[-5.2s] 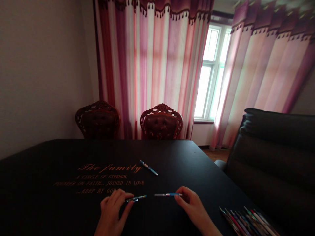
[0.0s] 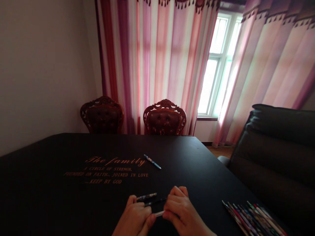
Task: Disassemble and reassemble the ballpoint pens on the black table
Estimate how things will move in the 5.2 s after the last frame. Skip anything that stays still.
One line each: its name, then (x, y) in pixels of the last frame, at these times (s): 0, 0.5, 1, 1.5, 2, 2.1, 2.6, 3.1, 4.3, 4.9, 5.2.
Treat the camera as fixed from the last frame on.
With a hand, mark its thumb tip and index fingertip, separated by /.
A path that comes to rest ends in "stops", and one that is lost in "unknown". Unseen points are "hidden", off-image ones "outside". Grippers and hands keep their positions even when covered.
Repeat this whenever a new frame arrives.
blue rubber pen grip: (153, 216) (151, 213) (150, 206) (152, 207) (153, 210) (153, 210) (149, 201) (151, 201) (153, 198) (154, 203) (156, 207)
white pen front tube with tip: (159, 214) (169, 192) (169, 194) (169, 186) (165, 189) (165, 189) (159, 201) (161, 199) (163, 199) (163, 203) (163, 206)
left hand: (153, 216)/(149, 226) (149, 218)/(154, 206) (138, 198)/(143, 194) (147, 212)/(156, 208) (147, 210)/(154, 207) (147, 210)/(154, 207) (148, 203)/(150, 203) (150, 204)/(150, 203) (151, 202)/(150, 199) (151, 205)/(150, 206) (155, 209)/(152, 212)
right hand: (164, 212)/(170, 218) (174, 193)/(174, 197) (179, 190)/(176, 189) (176, 191)/(174, 193) (171, 194)/(170, 197) (172, 193)/(171, 196) (168, 202)/(166, 204) (170, 199)/(168, 202) (170, 200)/(169, 200) (169, 205)/(171, 205) (167, 209)/(169, 209)

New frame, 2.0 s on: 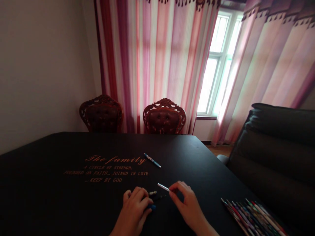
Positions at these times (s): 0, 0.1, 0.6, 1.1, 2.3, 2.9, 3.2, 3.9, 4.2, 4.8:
blue rubber pen grip: (153, 207) (152, 208) (149, 199) (151, 198) (153, 196) (154, 201) (156, 205) (158, 209) (159, 209) (176, 190)
white pen front tube with tip: (164, 187) (165, 187) (159, 199) (161, 197) (163, 196) (163, 200) (163, 204) (160, 209) (159, 209) (175, 190)
left hand: (147, 208)/(154, 204) (147, 208)/(154, 205) (148, 201)/(150, 200) (150, 202)/(150, 201) (151, 200)/(150, 197) (151, 203)/(150, 203) (155, 207)/(152, 209) (156, 213)/(153, 215) (158, 211)/(155, 214) (141, 202)/(145, 204)
right hand: (171, 191)/(170, 194) (171, 191)/(171, 194) (168, 200)/(166, 201) (169, 197)/(168, 199) (169, 198)/(168, 197) (168, 203)/(171, 203) (167, 207)/(169, 207) (163, 211)/(166, 211) (162, 211)/(164, 210) (179, 191)/(176, 189)

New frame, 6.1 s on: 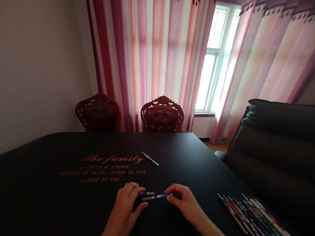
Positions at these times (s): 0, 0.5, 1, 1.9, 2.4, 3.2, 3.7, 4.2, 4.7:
patterned barrel of blue ballpoint pen: (145, 194) (143, 192) (146, 193) (152, 200) (148, 193) (150, 197) (148, 192) (145, 187) (138, 191)
blue rubber pen grip: (165, 195) (173, 187) (173, 188) (170, 192) (171, 187) (167, 193) (169, 188) (169, 186) (164, 195)
white pen front tube with tip: (164, 195) (173, 187) (172, 188) (169, 192) (171, 187) (167, 193) (169, 188) (170, 186) (164, 195)
pen ink refill: (150, 198) (161, 187) (160, 190) hidden hidden hidden hidden hidden hidden
left hand: (143, 201)/(146, 193) (137, 195)/(140, 195) (139, 196)/(141, 196) (144, 200)/(145, 202) (142, 196)/(143, 195) (144, 197)/(145, 200) (141, 192)/(142, 195) (136, 187)/(136, 184) (142, 191)/(138, 190)
right hand: (168, 198)/(166, 195) (177, 188)/(174, 185) (176, 189)/(173, 187) (174, 192)/(172, 190) (174, 188)/(172, 185) (170, 192)/(169, 191) (171, 187)/(171, 190) (173, 189)/(174, 186) (165, 198)/(166, 197)

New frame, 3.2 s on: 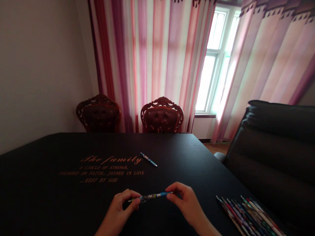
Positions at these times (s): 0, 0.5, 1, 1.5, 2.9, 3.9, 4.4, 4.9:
patterned barrel of blue ballpoint pen: (143, 198) (141, 193) (138, 187) (133, 193) (125, 192) (132, 198) stops
blue rubber pen grip: (164, 194) (166, 189) (166, 188) (161, 196) (164, 195) (152, 203) stops
white pen front tube with tip: (164, 194) (166, 189) (167, 188) (161, 196) (164, 195) (153, 203) stops
left hand: (141, 198)/(142, 201) (138, 193)/(139, 196) (133, 188)/(133, 185) (139, 192)/(135, 191) (137, 191)/(133, 189) (145, 200)/(142, 200) stops
right hand: (167, 194)/(166, 193) (169, 189)/(169, 192) (170, 190)/(171, 188) (162, 199)/(163, 198) (164, 197)/(167, 196) (154, 203)/(156, 212) stops

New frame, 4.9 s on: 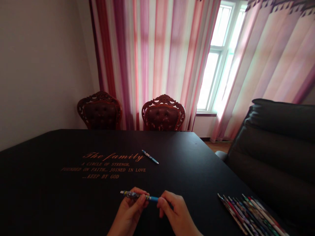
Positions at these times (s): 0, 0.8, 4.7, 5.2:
right hand: (158, 199)/(160, 209) (159, 195)/(161, 217) unknown

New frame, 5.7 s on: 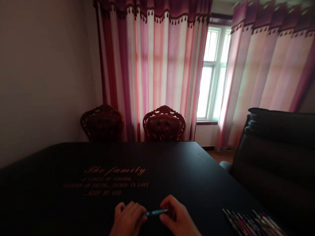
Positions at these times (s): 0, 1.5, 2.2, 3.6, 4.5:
patterned barrel of teal ballpoint pen: (145, 214) (139, 206) (141, 210) (137, 210) (137, 210)
teal rubber pen grip: (157, 212) (163, 207) (171, 207) (155, 226) (155, 230)
white pen front tube with tip: (161, 211) (165, 206) (171, 207) (153, 226) (160, 228)
left hand: (144, 217)/(147, 218) (136, 209)/(141, 207) (140, 210)/(144, 210) (148, 224)/(156, 221) (152, 227)/(153, 232)
right hand: (161, 214)/(162, 214) (166, 206)/(166, 207) (173, 208)/(169, 210) (156, 232)/(158, 227) (152, 235)/(155, 229)

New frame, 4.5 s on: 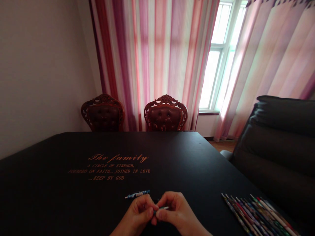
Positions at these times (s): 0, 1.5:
white pen front tube with tip: (162, 209) (168, 182)
left hand: (155, 209)/(155, 212) (143, 190)/(141, 207)
right hand: (154, 215)/(157, 210) (172, 185)/(172, 191)

